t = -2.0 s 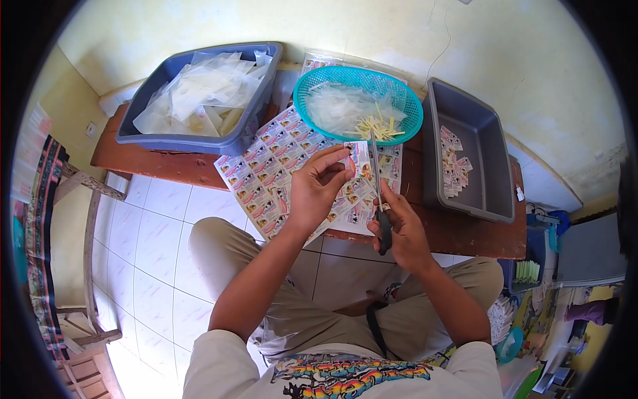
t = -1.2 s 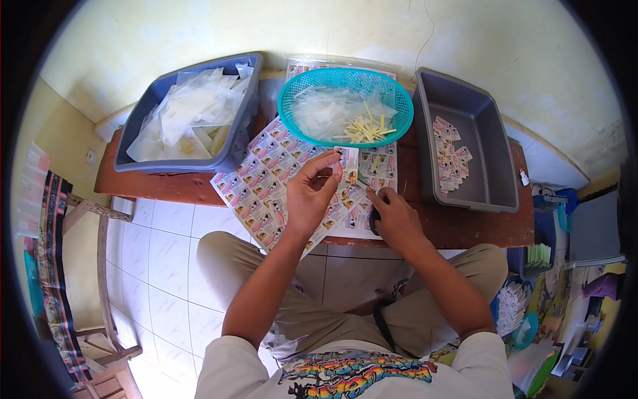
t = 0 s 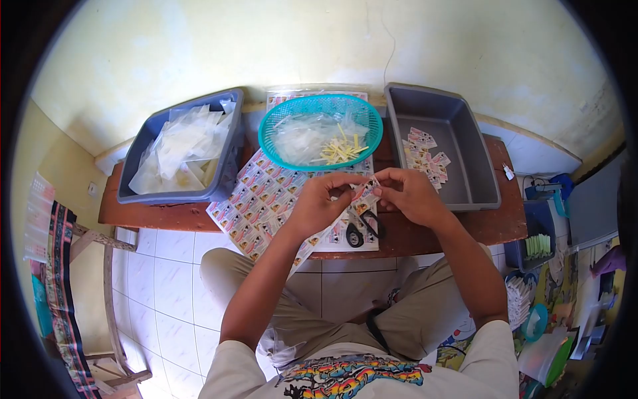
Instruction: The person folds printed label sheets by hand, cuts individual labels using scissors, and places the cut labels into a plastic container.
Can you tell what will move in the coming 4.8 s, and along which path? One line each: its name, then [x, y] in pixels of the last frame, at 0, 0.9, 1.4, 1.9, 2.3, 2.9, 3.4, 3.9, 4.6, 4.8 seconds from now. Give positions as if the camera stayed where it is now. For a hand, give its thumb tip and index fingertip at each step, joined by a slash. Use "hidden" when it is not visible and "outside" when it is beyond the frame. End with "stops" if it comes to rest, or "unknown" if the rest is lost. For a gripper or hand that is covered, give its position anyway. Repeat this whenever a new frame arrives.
black-handled scissors: [358, 219] [358, 219] [358, 219] [358, 219] [358, 219] [358, 219] [358, 219] [358, 219] [358, 219] [343, 201]
small stack of cut labels: [366, 188] [424, 161] [426, 160] [425, 162] [439, 162] stops
left hand: [353, 195]/[362, 178] [425, 166]/[428, 146] [426, 165]/[429, 144] [427, 166]/[432, 145] [425, 170]/[432, 152] [432, 173]/[437, 158] [400, 178]/[407, 163] [318, 208]/[316, 184] [309, 228]/[298, 203] [307, 228]/[296, 204]
right hand: [374, 189]/[372, 181] [443, 160]/[439, 146] [444, 160]/[440, 147] [442, 162]/[438, 150] [439, 166]/[442, 160] [447, 167]/[450, 163] [421, 168]/[421, 155] [340, 203]/[338, 187] [331, 222]/[324, 207] [342, 225]/[338, 208]

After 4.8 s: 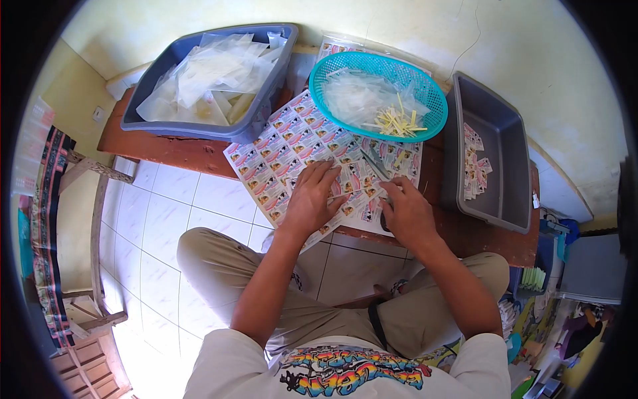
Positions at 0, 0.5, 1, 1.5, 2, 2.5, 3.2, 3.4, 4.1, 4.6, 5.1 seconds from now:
black-handled scissors: [383, 177] [385, 188] [392, 190] [401, 203] [393, 220] [388, 226] stops
left hand: [342, 198]/[338, 168] [342, 201]/[342, 171] [340, 202]/[336, 173] [344, 197]/[332, 163] [346, 197]/[337, 162] [352, 201]/[348, 164] [357, 206]/[353, 168] stops
right hand: [383, 204]/[384, 185] [390, 220]/[397, 186] [398, 222]/[402, 187] [401, 238]/[406, 196] [384, 255]/[392, 211] [381, 255]/[385, 211] stops

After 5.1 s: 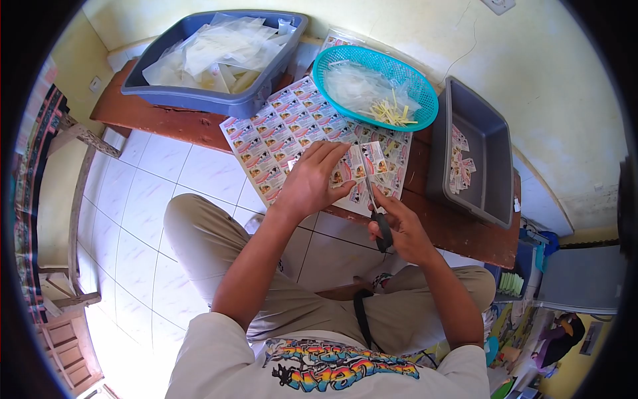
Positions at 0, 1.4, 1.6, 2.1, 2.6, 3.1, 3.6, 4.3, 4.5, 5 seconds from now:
black-handled scissors: [375, 206] [376, 204] [377, 204] [378, 202] [378, 202] [377, 199] stops
left hand: [349, 182]/[349, 144] [345, 180]/[349, 143] [345, 180]/[349, 144] [345, 183]/[351, 148] [345, 183]/[351, 146] [345, 182]/[349, 146] [347, 180]/[350, 144] [346, 178]/[349, 143] [348, 179]/[350, 144] [335, 175]/[342, 144]
right hand: [368, 226]/[372, 186] [367, 224]/[373, 184] [368, 225]/[374, 183] [369, 223]/[374, 182] [368, 222]/[374, 183] [368, 220]/[373, 180] [368, 216]/[374, 176] [369, 214]/[374, 176] [369, 213]/[373, 177] [367, 209]/[375, 173]

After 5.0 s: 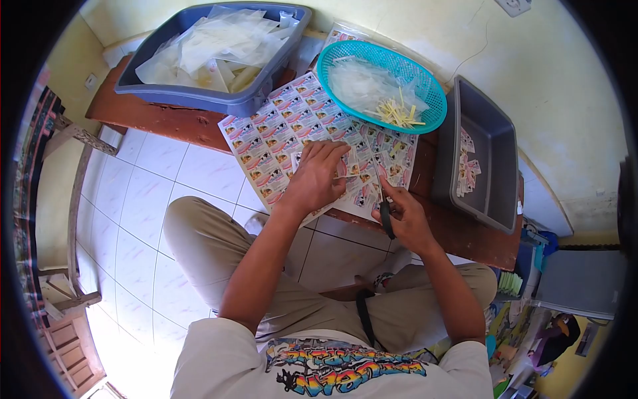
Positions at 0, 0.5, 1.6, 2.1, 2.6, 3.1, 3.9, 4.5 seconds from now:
folded strip of printed labels: [341, 165] [324, 163] [304, 165] stops
small stack of cut labels: [377, 170] [377, 170] [377, 170] [386, 167] [388, 169] [384, 164] [381, 165] [388, 158]
left hand: [340, 179]/[348, 147] [339, 175]/[345, 147] [353, 173]/[370, 154] [363, 175]/[376, 158] [362, 175]/[375, 159] [376, 168]/[385, 150] [379, 164]/[376, 151] [384, 169]/[392, 155]
right hand: [373, 215]/[381, 177] [383, 215]/[382, 181] [389, 192]/[395, 174] [388, 179]/[398, 168] [391, 178]/[401, 163] [398, 169]/[397, 157] [398, 163]/[396, 149] [407, 153]/[401, 144]

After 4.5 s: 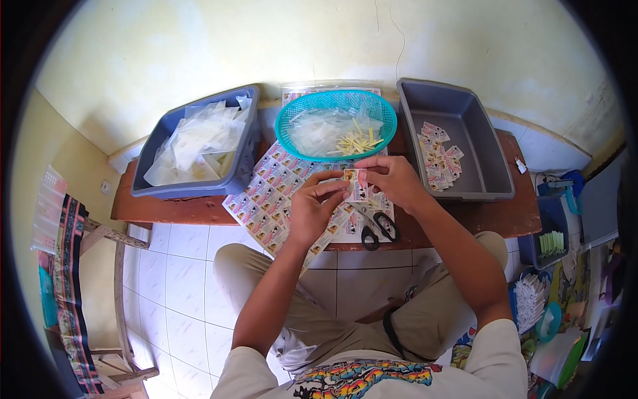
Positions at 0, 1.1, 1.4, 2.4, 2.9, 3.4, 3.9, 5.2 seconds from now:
black-handled scissors: [372, 223] [372, 223] [370, 227] [369, 228] [369, 228] [368, 224] [366, 226] [357, 207]
small stack of cut labels: [356, 185] [344, 188] [348, 192] [352, 190] [351, 188] [346, 188] [344, 183] [331, 162]
left hand: [346, 196]/[347, 182] [334, 204]/[336, 193] [337, 207]/[340, 197] [342, 202]/[340, 185] [342, 199]/[339, 184] [338, 200]/[332, 183] [336, 195]/[330, 180] [317, 171]/[312, 163]
right hand: [361, 174]/[357, 168] [372, 215]/[373, 188] [375, 236]/[375, 212] [361, 198]/[364, 175] [358, 199]/[361, 172] [377, 229]/[379, 205] [370, 235]/[365, 209] [352, 237]/[355, 190]

